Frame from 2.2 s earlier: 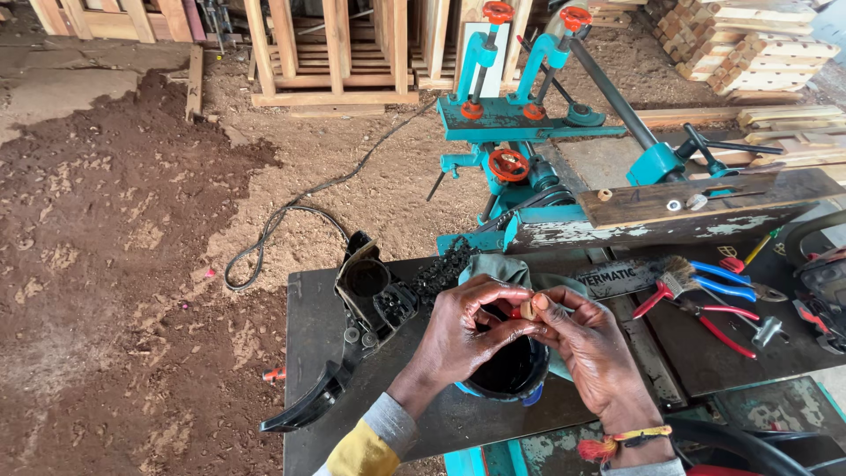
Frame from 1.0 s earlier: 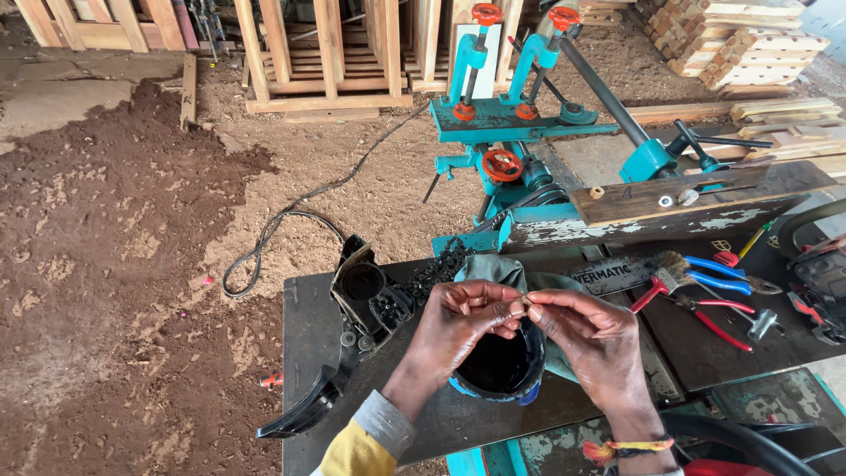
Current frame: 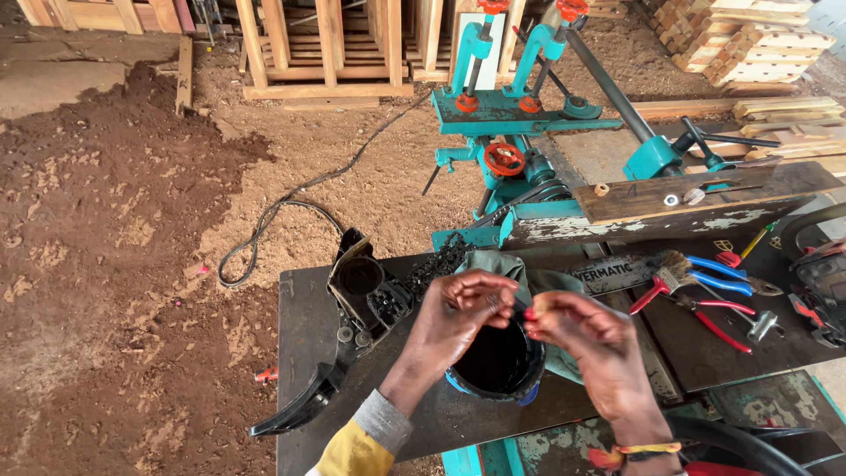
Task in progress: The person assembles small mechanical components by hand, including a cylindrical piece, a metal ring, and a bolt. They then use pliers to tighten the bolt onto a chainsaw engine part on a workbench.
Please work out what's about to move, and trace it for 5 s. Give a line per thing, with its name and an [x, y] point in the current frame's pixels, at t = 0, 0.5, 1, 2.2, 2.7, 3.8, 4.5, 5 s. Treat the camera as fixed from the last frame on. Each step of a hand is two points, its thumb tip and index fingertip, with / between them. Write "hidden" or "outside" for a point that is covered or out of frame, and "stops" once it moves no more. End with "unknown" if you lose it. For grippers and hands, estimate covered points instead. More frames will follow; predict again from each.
left hand: [507, 296]/[517, 287] [474, 298]/[477, 291] [477, 307]/[482, 292] [497, 288]/[510, 302] [488, 283]/[496, 280] outside/[818, 338] outside/[831, 329] [803, 337]/[787, 329]
right hand: [549, 316]/[539, 298] [485, 352]/[468, 331] [512, 316]/[510, 294] [521, 309]/[523, 287] [559, 309]/[565, 291] outside outside outside

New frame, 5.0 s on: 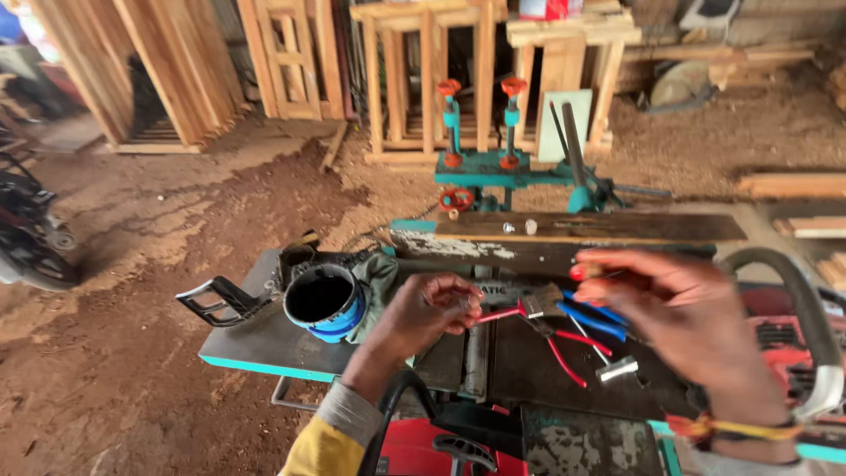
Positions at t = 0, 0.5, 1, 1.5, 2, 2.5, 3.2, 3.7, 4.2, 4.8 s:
dark tan felt cylinder: [591, 271] hidden hidden hidden [626, 338] [623, 346] [622, 349] [617, 349] [617, 346] [614, 342]
small white plastic insert: hidden hidden hidden hidden [581, 330] [605, 345] [610, 355] stops
left hand: [474, 302]/[480, 299] [441, 333]/[440, 327] [409, 351]/[415, 333] [457, 303]/[451, 292] [583, 348]/[570, 330] [601, 365]/[611, 335] [601, 374]/[603, 346] [601, 371]/[604, 343] [607, 369]/[599, 340] [606, 368]/[600, 350]
right hand: [596, 306]/[590, 280] [573, 336]/[565, 321] [581, 339]/[577, 328] [564, 364]/[556, 340] [644, 357]/[634, 329] [644, 370]/[633, 337] [632, 376]/[625, 339] [627, 379]/[624, 338] [625, 377]/[627, 333] [612, 375]/[620, 330]

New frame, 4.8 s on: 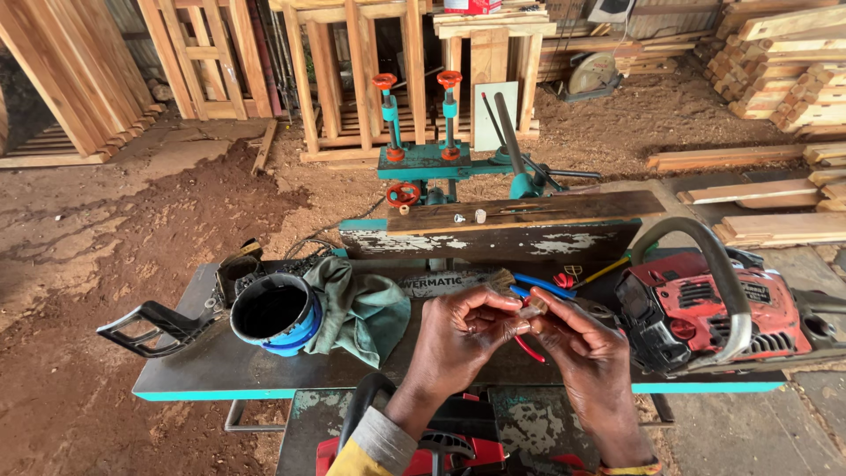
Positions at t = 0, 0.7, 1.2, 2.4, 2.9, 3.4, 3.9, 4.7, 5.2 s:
dark tan felt cylinder: [537, 304] [536, 301] [509, 286] [524, 304] [523, 299] [517, 301] [518, 302] [519, 308] [527, 317]
left hand: [522, 324]/[517, 309] [522, 316]/[517, 306] [512, 311]/[509, 299] [528, 338]/[525, 297] [523, 325]/[517, 293] [520, 330]/[517, 287] [524, 326]/[519, 293] [513, 326]/[523, 296] [517, 322]/[533, 307]
right hand: [536, 333]/[541, 293] [537, 322]/[543, 288] [518, 320]/[511, 298] [547, 336]/[539, 302] [543, 327]/[540, 298] [538, 324]/[536, 295] [536, 316]/[530, 289] [538, 332]/[542, 295] [546, 338]/[543, 308]

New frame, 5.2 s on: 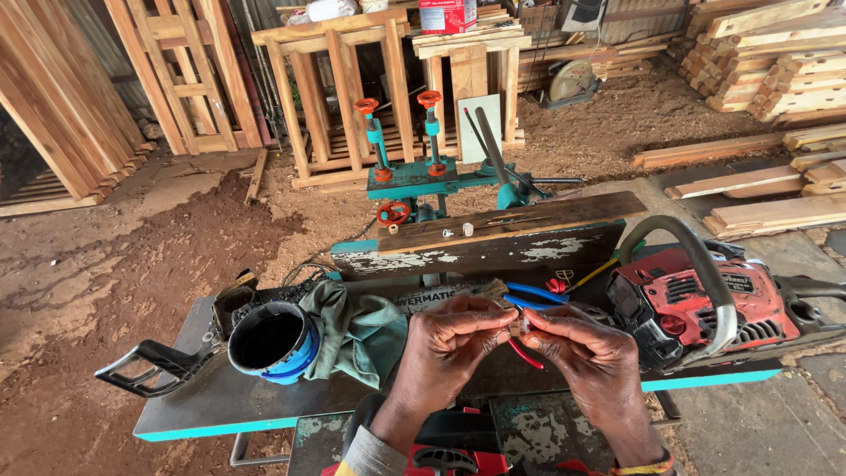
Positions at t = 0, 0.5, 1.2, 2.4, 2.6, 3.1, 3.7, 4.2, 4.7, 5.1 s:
light tan felt cylinder: [393, 227] [393, 227] [393, 227] [376, 212] [397, 225] [451, 254] [439, 273] [442, 265] [448, 271] [446, 274]
small white plastic insert: [522, 323] [525, 325] [421, 280] [400, 272] [409, 268] [446, 268] [447, 277] [452, 272] [456, 276] [456, 279]
left hand: [503, 332]/[516, 316] [513, 339]/[523, 319] [416, 285]/[415, 274] [410, 288]/[400, 258] [414, 282]/[396, 258] [442, 284]/[441, 266] [442, 288]/[436, 281] [440, 286]/[441, 271] [448, 288]/[445, 274] [451, 291]/[447, 276]
right hand: [534, 345]/[528, 316] [531, 348]/[527, 321] [475, 287]/[471, 271] [378, 219]/[380, 209] [422, 226]/[413, 220] [478, 258]/[462, 245] [471, 280]/[457, 257] [468, 287]/[463, 252] [468, 286]/[469, 256] [472, 284]/[470, 257]

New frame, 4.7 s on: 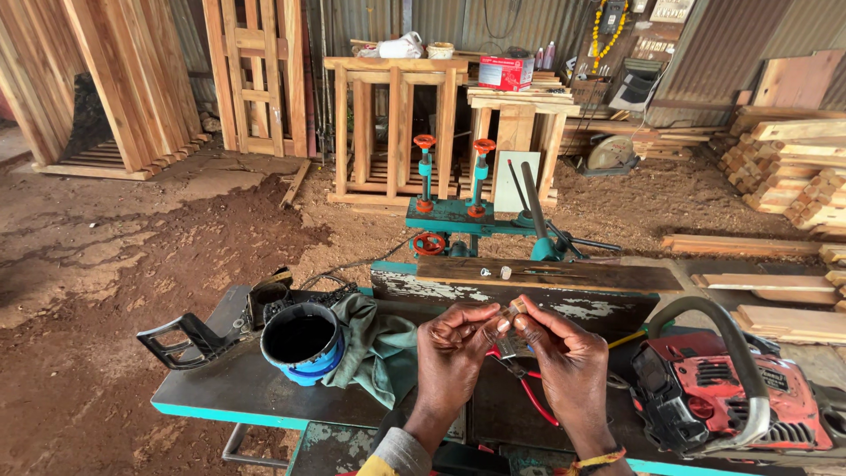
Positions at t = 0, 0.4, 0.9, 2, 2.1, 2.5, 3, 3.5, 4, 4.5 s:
light tan felt cylinder: [518, 305] [517, 309] [507, 309] [528, 341] [532, 346] [534, 345] [530, 337] [511, 331] [540, 330] [557, 339]
small white plastic insert: [510, 313] [511, 316] [505, 311] [522, 343] [527, 348] [523, 343] [518, 344] [513, 344] [508, 344] [521, 346]
left hand: [500, 323]/[499, 309] [505, 326]/[503, 311] [496, 323]/[494, 308] [516, 348]/[517, 330] [516, 355]/[518, 322] [529, 361]/[528, 328] [525, 367]/[520, 351] [485, 345]/[484, 324] [510, 360]/[511, 336] [517, 361]/[523, 337]
right hand: [519, 326]/[525, 297] [525, 324]/[527, 298] [516, 318]/[517, 292] [520, 367]/[530, 316] [526, 366]/[535, 321] [524, 361]/[539, 327] [516, 377]/[524, 339] [610, 426]/[617, 413] [599, 425]/[609, 427] [617, 391]/[601, 380]

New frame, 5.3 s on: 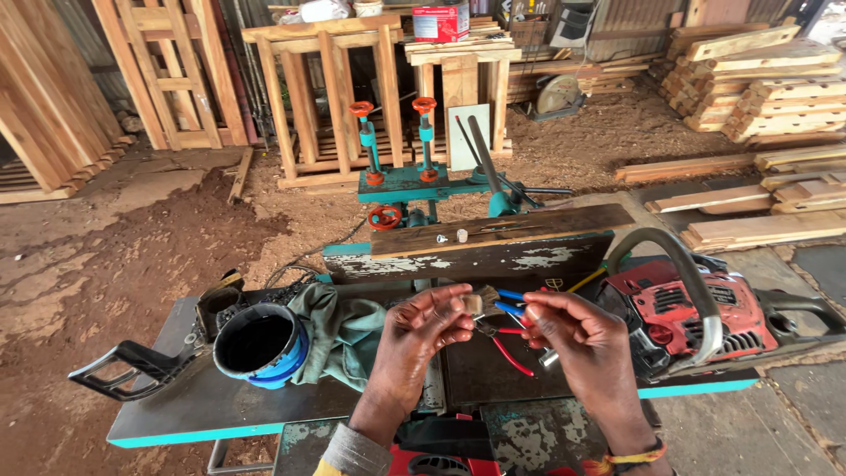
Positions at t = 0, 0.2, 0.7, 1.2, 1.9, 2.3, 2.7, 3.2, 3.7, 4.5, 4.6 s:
light tan felt cylinder: [472, 304] [461, 300] [468, 310] [474, 313] [424, 293] [421, 288] [412, 277] [450, 278] [459, 289] [478, 293] [477, 293]
silver metal ring fitting: [442, 238] [442, 238] [442, 238] [442, 238] [443, 238] [444, 238] [435, 245] [495, 295] [491, 303] [500, 295] [499, 296]
left hand: [457, 303]/[469, 291] [444, 298]/[460, 290] [454, 306]/[464, 298] [461, 311]/[466, 302] [406, 290]/[422, 282] [399, 286]/[419, 277] [393, 277]/[409, 265] [424, 278]/[450, 266] [436, 287]/[463, 271] [461, 306]/[468, 278] [457, 303]/[470, 278]
right hand: [536, 314]/[528, 296] [541, 316]/[530, 305] [527, 336]/[516, 325] [524, 326]/[512, 338] [436, 237]/[439, 225] [441, 244]/[448, 237] [438, 255]/[444, 242] [489, 307]/[501, 279] [489, 313]/[504, 281] stops

